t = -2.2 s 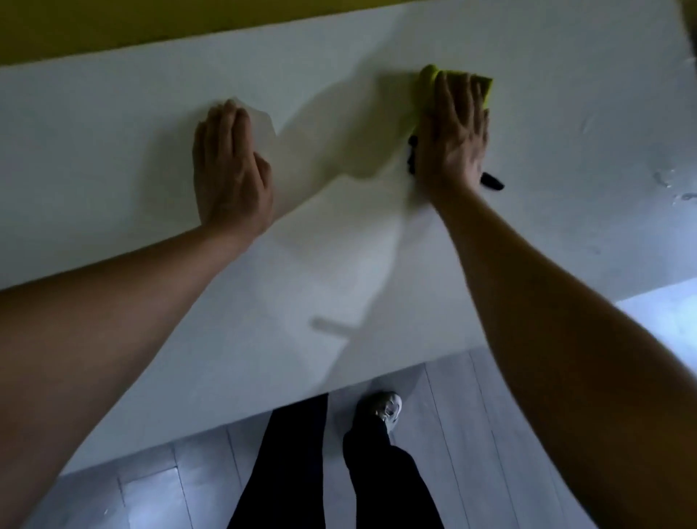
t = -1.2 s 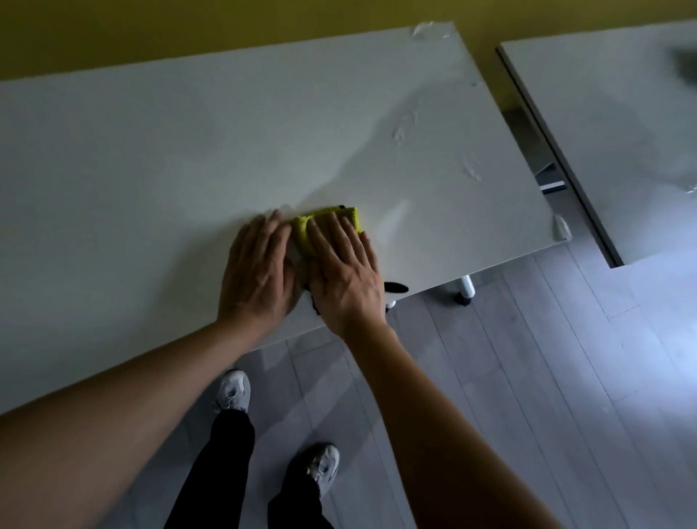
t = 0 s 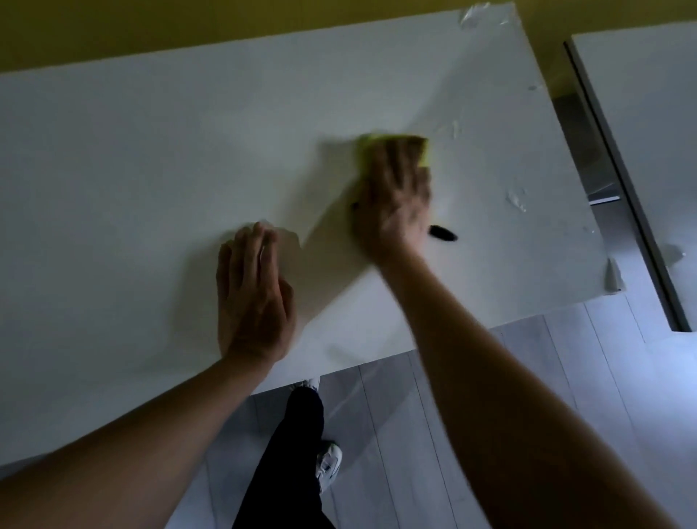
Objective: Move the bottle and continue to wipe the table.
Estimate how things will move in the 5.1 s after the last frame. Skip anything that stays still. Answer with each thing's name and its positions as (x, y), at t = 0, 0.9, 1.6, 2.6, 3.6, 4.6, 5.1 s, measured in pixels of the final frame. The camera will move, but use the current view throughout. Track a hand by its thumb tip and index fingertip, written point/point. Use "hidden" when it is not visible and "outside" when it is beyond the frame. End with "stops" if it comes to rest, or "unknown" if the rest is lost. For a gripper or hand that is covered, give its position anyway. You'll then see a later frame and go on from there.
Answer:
yellow cleaning cloth with black trim: (393, 166) (264, 124) (227, 61) (391, 40) (478, 38) (570, 109) (495, 174)
left hand: (274, 278)/(262, 231) (275, 277)/(260, 232) (261, 200)/(244, 155) (263, 200)/(249, 157) (397, 184)/(395, 140) (397, 178)/(389, 132) (393, 179)/(387, 135)
right hand: (365, 193)/(380, 146) (250, 156)/(242, 117) (212, 92)/(207, 54) (377, 63)/(378, 30) (453, 66)/(464, 22) (549, 121)/(562, 89) (481, 202)/(485, 162)

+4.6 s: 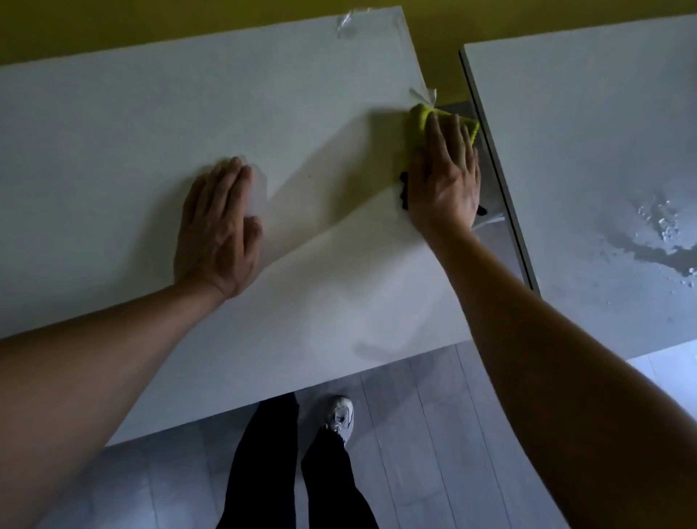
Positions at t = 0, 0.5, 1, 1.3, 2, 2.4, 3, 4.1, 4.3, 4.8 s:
yellow cleaning cloth with black trim: (443, 139) (356, 213) (295, 289) (482, 269) (453, 206) (455, 234) (431, 122) (412, 34) (424, 72) (443, 137)
left hand: (250, 217)/(241, 165) (246, 217)/(240, 168) (242, 218)/(237, 168) (247, 219)/(240, 168) (250, 222)/(243, 171) (253, 244)/(243, 194) (336, 169)/(337, 131) (341, 161)/(344, 114) stops
right hand: (418, 152)/(439, 113) (340, 245)/(347, 198) (276, 330)/(272, 287) (456, 289)/(479, 253) (423, 220)/(473, 184) (429, 251)/(477, 215) (415, 140)/(442, 104) (409, 39)/(420, 27) (421, 86)/(432, 69) (425, 159)/(451, 136)

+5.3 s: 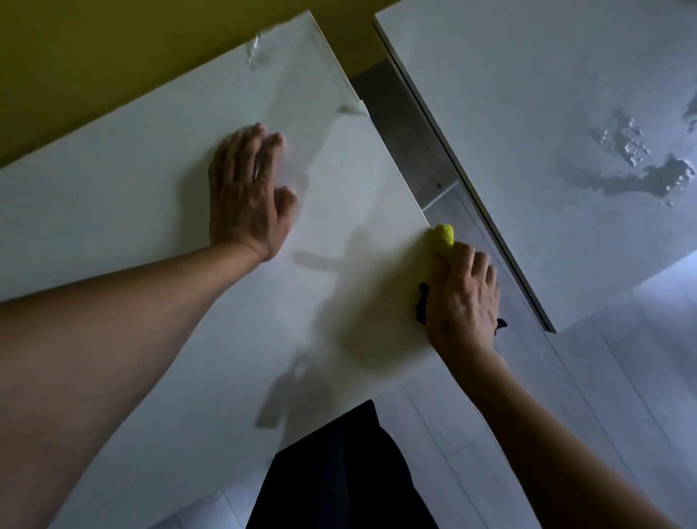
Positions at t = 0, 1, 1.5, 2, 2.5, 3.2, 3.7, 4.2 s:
yellow cleaning cloth with black trim: (445, 251) (418, 201) (431, 227) (494, 313) (480, 389) (450, 350) (382, 394) (470, 338)
left hand: (284, 189)/(270, 133) (285, 189)/(274, 136) (337, 331)/(342, 280) (338, 334)/(347, 282) (333, 334)/(344, 283) (336, 334)/(345, 281) stops
right hand: (444, 270)/(452, 252) (407, 234)/(427, 188) (424, 249)/(439, 222) (464, 339)/(513, 315) (460, 417)/(507, 412) (439, 350)/(484, 349) (359, 399)/(409, 392) (440, 339)/(495, 341)

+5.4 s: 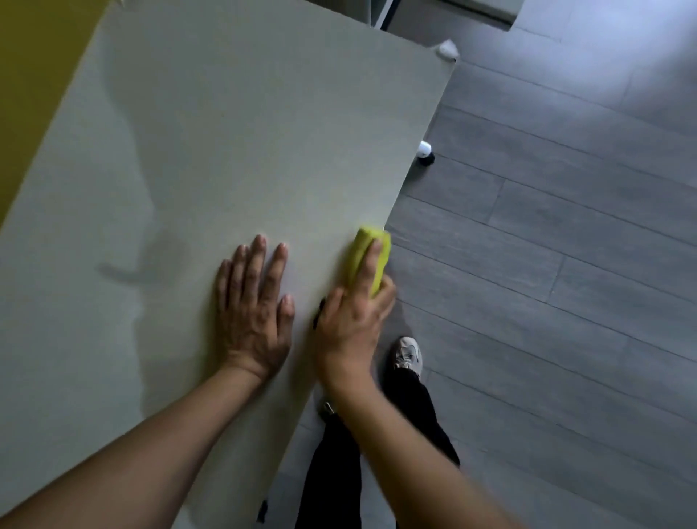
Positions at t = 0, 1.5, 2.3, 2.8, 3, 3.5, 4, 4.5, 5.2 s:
yellow cleaning cloth with black trim: (367, 262) (350, 293) (314, 371) (358, 266) (319, 352) (319, 347) (241, 527) (283, 425) (280, 439)
left hand: (286, 291)/(275, 247) (285, 289)/(273, 243) (284, 287)/(275, 242) (227, 471)/(225, 422) (205, 467)/(201, 419) (205, 460)/(202, 414) (204, 459)/(201, 415) (205, 461)/(201, 419) outside
right hand: (338, 288)/(381, 238) (331, 322)/(361, 274) (287, 400)/(325, 351) (344, 293)/(378, 252) (300, 382)/(334, 338) (300, 368)/(339, 331) outside/(256, 506) (263, 449)/(301, 411) (266, 457)/(301, 426)

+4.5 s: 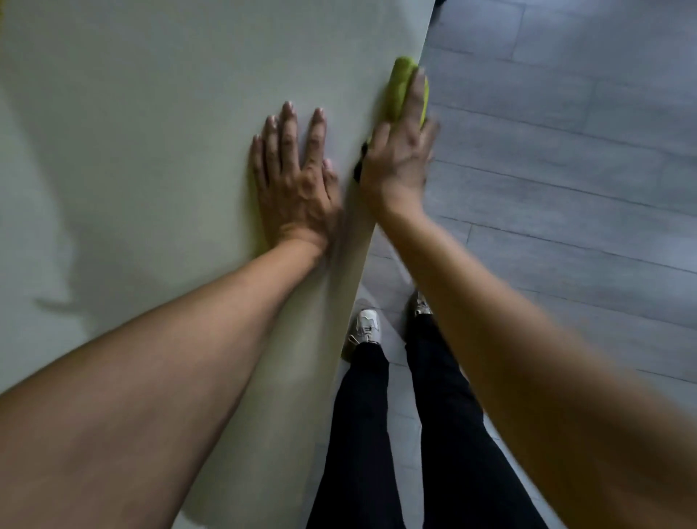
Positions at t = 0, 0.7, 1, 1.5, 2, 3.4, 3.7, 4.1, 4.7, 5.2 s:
yellow cleaning cloth with black trim: (405, 94) (405, 107) (355, 286) (372, 221) (329, 380) (304, 467) (316, 408) outside (301, 443) outside
left hand: (324, 160)/(311, 113) (272, 373)/(268, 326) (272, 382)/(264, 335) (271, 382)/(264, 334) (270, 383)/(263, 335) (264, 409)/(259, 358) outside outside outside outside
right hand: (387, 127)/(421, 78) (391, 137)/(428, 83) (334, 322)/(368, 269) (357, 248)/(393, 200) (316, 402)/(340, 360) (288, 494)/(314, 448) (312, 434)/(334, 391) outside (295, 463)/(315, 429) outside

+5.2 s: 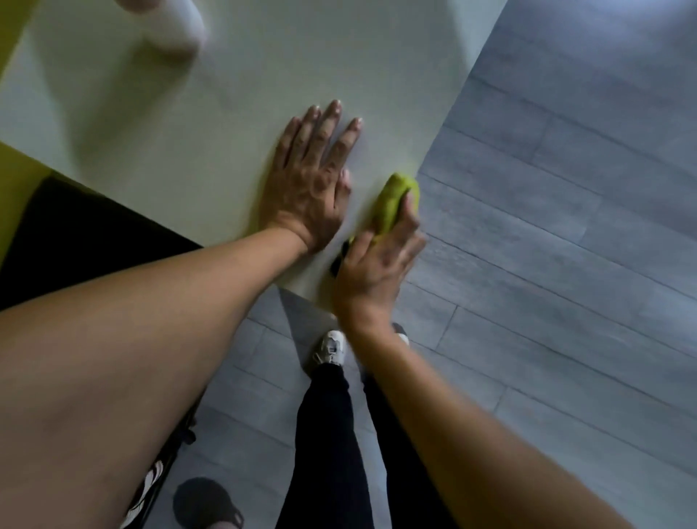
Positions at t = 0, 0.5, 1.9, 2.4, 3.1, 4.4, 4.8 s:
yellow cleaning cloth with black trim: (393, 205) (416, 157) (454, 89) outside (236, 95) (305, 297) (189, 247)
left hand: (342, 168)/(348, 118) (344, 172)/(353, 116) (313, 156)/(306, 110) (313, 152)/(303, 105) (330, 199)/(282, 206) (341, 201)/(304, 223) (337, 208)/(299, 227)
right hand: (369, 237)/(407, 196) (401, 177)/(434, 149) (454, 108)/(470, 79) (328, 1)/outside (273, 108)/(225, 110) (301, 305)/(297, 320) (177, 248)/(177, 261)

